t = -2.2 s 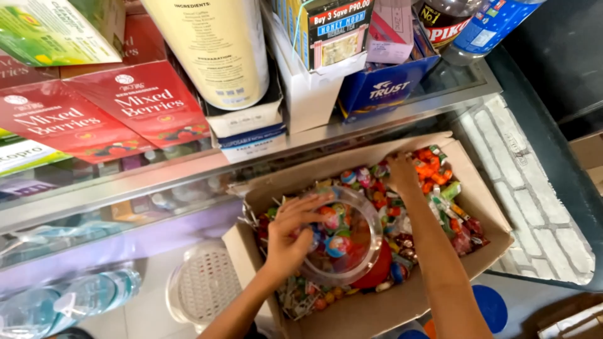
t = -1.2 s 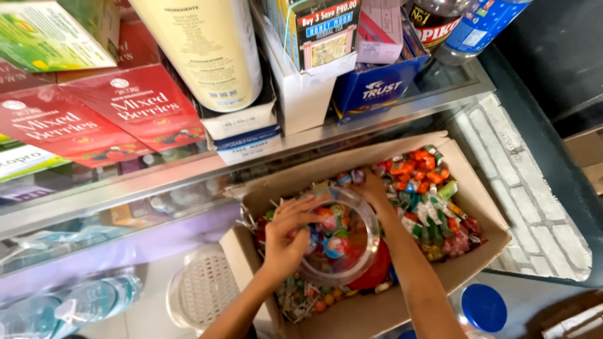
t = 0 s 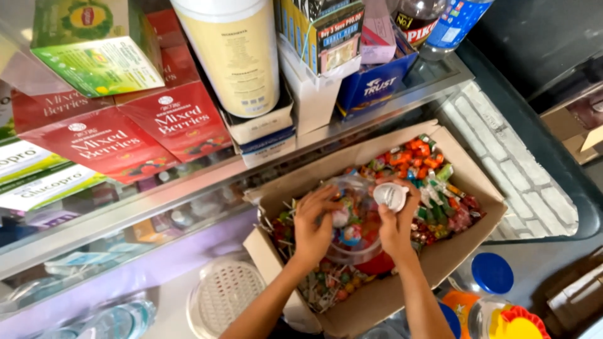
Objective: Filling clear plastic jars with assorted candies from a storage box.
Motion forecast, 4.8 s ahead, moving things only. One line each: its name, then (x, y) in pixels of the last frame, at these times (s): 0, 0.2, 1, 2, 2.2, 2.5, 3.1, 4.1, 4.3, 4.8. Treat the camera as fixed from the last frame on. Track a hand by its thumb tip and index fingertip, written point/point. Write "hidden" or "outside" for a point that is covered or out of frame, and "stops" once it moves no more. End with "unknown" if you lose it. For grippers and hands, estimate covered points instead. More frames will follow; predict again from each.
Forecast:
clear plastic jar: (351, 220) (346, 225) (348, 218) (353, 206) (352, 206) (352, 206) (349, 207) (349, 207) (349, 207) (341, 214)
purple and white egg candy: (390, 196) (378, 207) (352, 195) (361, 183) (360, 184) (357, 184) (355, 184) (356, 185) (355, 186) (345, 195)
pair of white and red egg candies: hidden hidden hidden hidden hidden hidden hidden (452, 158) (458, 166) (389, 197)
left hand: (328, 214)/(336, 209) (322, 216)/(332, 213) (319, 212)/(327, 210) (323, 201)/(332, 197) (323, 201)/(331, 199) (322, 202)/(330, 199) (320, 202)/(327, 200) (320, 203)/(328, 199) (321, 203)/(329, 199) (313, 206)/(322, 203)
right hand: (383, 204)/(397, 182) (370, 220)/(380, 191) (429, 149)/(425, 151) (407, 166)/(408, 153) (406, 162)/(406, 155) (425, 156)/(425, 150) (423, 165)/(430, 148) (437, 160)/(449, 150) (460, 166)/(461, 150) (388, 206)/(398, 180)

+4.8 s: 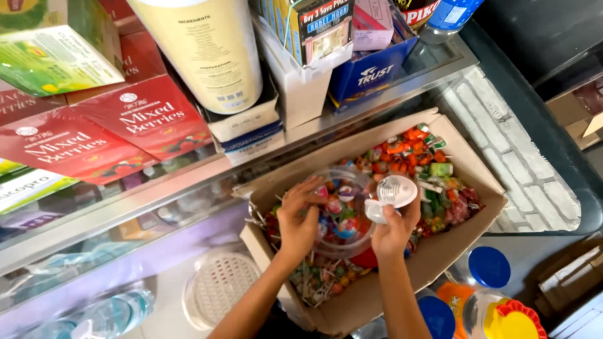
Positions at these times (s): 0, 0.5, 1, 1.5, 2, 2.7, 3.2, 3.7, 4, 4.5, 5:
clear plastic jar: (341, 213) (339, 210) (347, 206) (352, 204) (349, 206) (350, 205) (349, 211) (349, 210) (351, 206) (347, 188) (356, 179)
pair of white and red egg candies: (391, 196) (345, 214) (347, 209) (359, 205) (357, 205) (349, 206) hidden hidden hidden hidden hidden
blue and white egg candy: (413, 239) (413, 239) (413, 239) (415, 225) (413, 205) (409, 169) (393, 177) (362, 178) (373, 163) hidden hidden
left hand: (313, 204)/(322, 201) (314, 205)/(323, 202) (317, 202)/(327, 199) (319, 199)/(328, 196) (317, 201)/(325, 198) (318, 202)/(328, 197) (327, 207)/(337, 200) (327, 206)/(334, 202) (324, 206)/(331, 201) (313, 189)/(322, 184) (324, 182)/(334, 175)
right hand: (390, 205)/(400, 177) (362, 207)/(374, 185) (401, 235)/(400, 220) (399, 246)/(400, 236) (382, 188)/(374, 174) (385, 186)/(388, 173) (383, 212)/(392, 179) (368, 195)/(374, 177) (415, 159)/(416, 154) (380, 141)/(380, 137) (377, 144)/(377, 131)

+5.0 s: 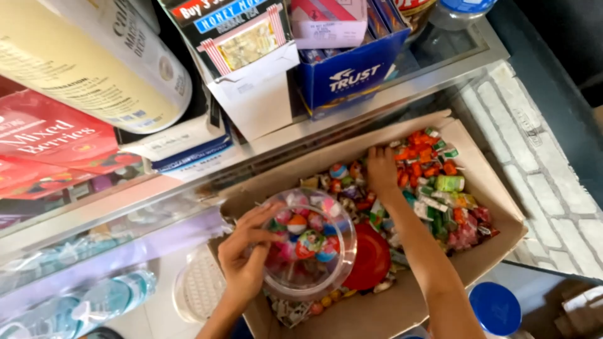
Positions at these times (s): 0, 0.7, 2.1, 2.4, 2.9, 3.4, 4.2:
clear plastic jar: (305, 243) (301, 245) (282, 250) (285, 253) (253, 262) (260, 259) (263, 256)
green and white egg candy: hidden hidden (310, 245) (282, 252) (270, 259) stops
left hand: (265, 244)/(276, 239) (262, 244)/(272, 238) (262, 241)/(268, 241) (257, 244)/(265, 242) (215, 250)/(219, 251) (225, 249)/(232, 244) (229, 246)/(237, 245)
right hand: (371, 164)/(372, 149) (334, 191)/(343, 165) (309, 264)/(318, 229) (287, 272)/(313, 235) (362, 194)/(361, 182) (327, 174)/(339, 161) (343, 172)/(351, 168)

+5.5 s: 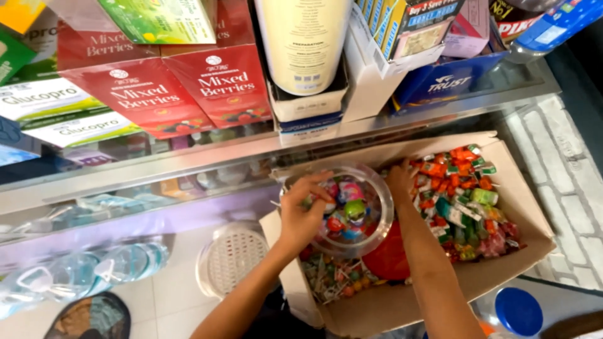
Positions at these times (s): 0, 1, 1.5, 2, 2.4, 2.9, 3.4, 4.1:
clear plastic jar: (345, 209) (339, 234) (350, 235) (347, 224) (349, 226) (348, 227) (346, 226) (349, 230)
green and white egg candy: (354, 210) (356, 225) (356, 232) (364, 220) (366, 221) (365, 223) (362, 225) (354, 228)
left hand: (322, 199)/(326, 200) (326, 213)/(329, 204) (323, 220)/(330, 219) (317, 217)/(326, 213) (317, 217)/(325, 213) (316, 214)/(323, 213) (315, 215)/(322, 214) (326, 215)/(328, 215)
right hand: (387, 173)/(391, 169) (336, 242)/(354, 213) (429, 217)/(427, 211) (427, 216)/(429, 209) (425, 225)/(424, 195) (424, 232)/(425, 231) (426, 237)/(430, 241) (462, 232)/(414, 211)

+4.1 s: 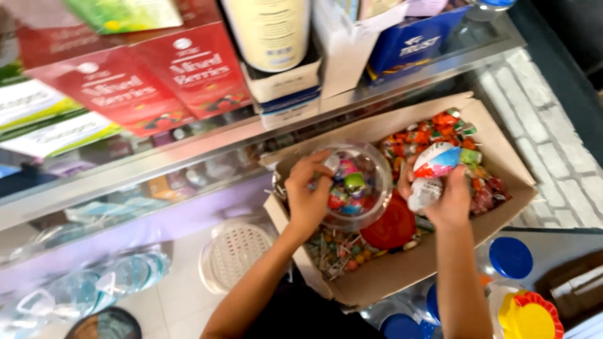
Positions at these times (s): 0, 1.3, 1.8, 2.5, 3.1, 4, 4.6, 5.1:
clear plastic jar: (350, 186) (329, 180) (332, 179) (332, 179) (331, 179) (331, 181) (329, 186) (324, 180)
red jar lid: (388, 222) (382, 232) (345, 242) stops
green and white egg candy: (354, 183) (345, 178) (347, 177) (348, 179) (349, 179) (343, 180) stops
left hand: (326, 174)/(328, 174) (303, 172)/(308, 171) (303, 173)/(310, 169) (304, 174)/(311, 169) (302, 174)/(307, 170) (305, 170)/(308, 170) (304, 177)/(309, 175) (295, 175)/(299, 174)
right hand: (455, 170)/(409, 160) (384, 227)/(394, 198) (383, 223)/(384, 220) (398, 206)/(404, 184) (384, 205)/(389, 190) (418, 160)/(431, 149) (322, 198)/(320, 179) (424, 130)/(426, 125)

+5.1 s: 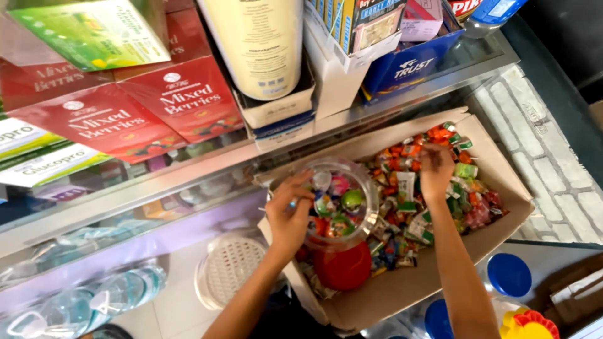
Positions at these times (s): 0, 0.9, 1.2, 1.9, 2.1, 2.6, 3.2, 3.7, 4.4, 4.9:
clear plastic jar: (334, 203) (334, 185) (334, 182) (353, 190) (368, 199) (358, 220) (313, 237) (315, 230) (349, 221) (384, 193)
green and white egg candy: (352, 200) (361, 174) (361, 172) (374, 184) (382, 193) (363, 208) (338, 227) (351, 221) (369, 227) (405, 197)
pair of orange, teal and white egg candies: hidden hidden (395, 145) (424, 167) (424, 183) (360, 221) (325, 240) (332, 233) (349, 233) (388, 204)
left hand: (305, 198)/(309, 196) (299, 181)/(305, 181) (298, 179)/(305, 178) (324, 189)/(333, 188) (338, 202)/(357, 194) (326, 218)/(344, 184) (279, 234)/(294, 202) (276, 226)/(286, 200) (329, 205)/(339, 198) (358, 178)/(370, 169)
right hand: (428, 151)/(430, 147) (388, 164)/(375, 154) (400, 161)/(388, 140) (430, 155)/(424, 140) (429, 183)/(439, 155) (367, 228)/(372, 203) (386, 174)/(382, 168) (351, 184)/(355, 174) (422, 188)/(424, 190) (413, 152)/(418, 154)

